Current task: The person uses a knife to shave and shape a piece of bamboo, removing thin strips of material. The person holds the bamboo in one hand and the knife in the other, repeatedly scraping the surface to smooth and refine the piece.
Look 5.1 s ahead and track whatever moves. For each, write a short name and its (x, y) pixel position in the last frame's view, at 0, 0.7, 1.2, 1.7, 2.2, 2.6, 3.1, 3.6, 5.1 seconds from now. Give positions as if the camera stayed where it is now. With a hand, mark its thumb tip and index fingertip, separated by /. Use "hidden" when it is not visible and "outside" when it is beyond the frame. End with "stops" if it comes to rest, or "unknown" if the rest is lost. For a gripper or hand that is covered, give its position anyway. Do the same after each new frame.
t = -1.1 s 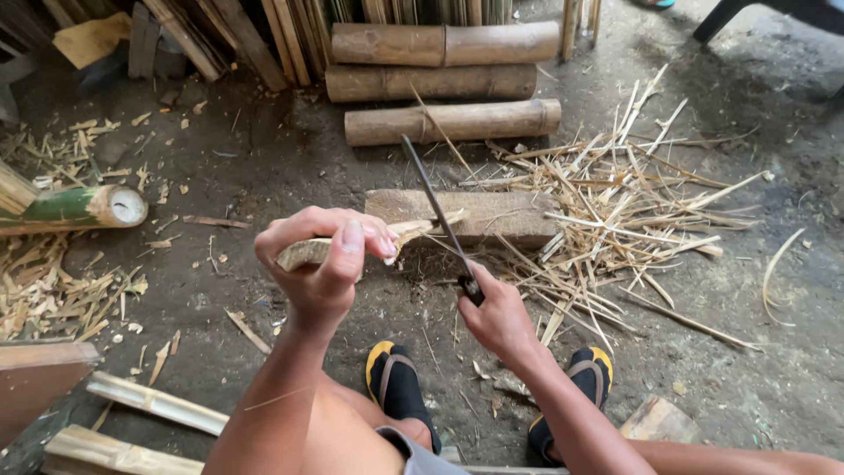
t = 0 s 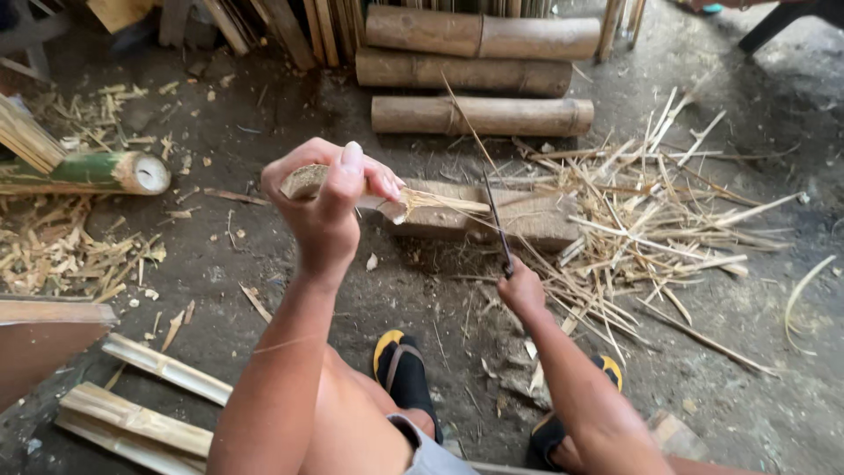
left hand: (353, 154)/(372, 186) (348, 184)/(363, 212) (309, 162)/(337, 193) (302, 155)/(327, 186) (322, 159)/(348, 187) (294, 150)/(326, 178) (268, 135)/(295, 164) (284, 145)/(318, 170) (449, 229)/(409, 213)
right hand: (504, 282)/(508, 256) (463, 291)/(464, 248) (468, 279)/(465, 238) (501, 271)/(504, 242) (455, 289)/(460, 238) (474, 277)/(478, 238) (489, 279)/(496, 252) (497, 289)/(499, 266) (485, 281)/(501, 284)

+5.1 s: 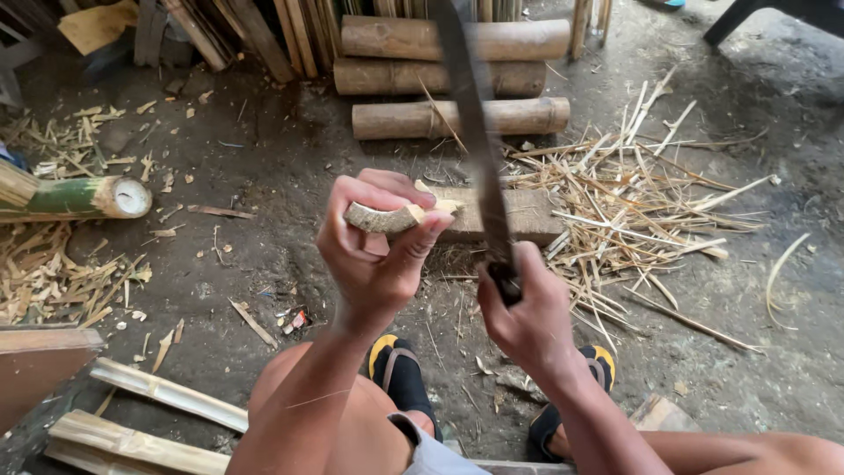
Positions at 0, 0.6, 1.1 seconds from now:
left hand: (440, 216)/(400, 203) (429, 194)/(393, 187) (415, 196)/(401, 178)
right hand: (479, 270)/(494, 273) (472, 262)/(482, 260) (478, 273)/(487, 263)

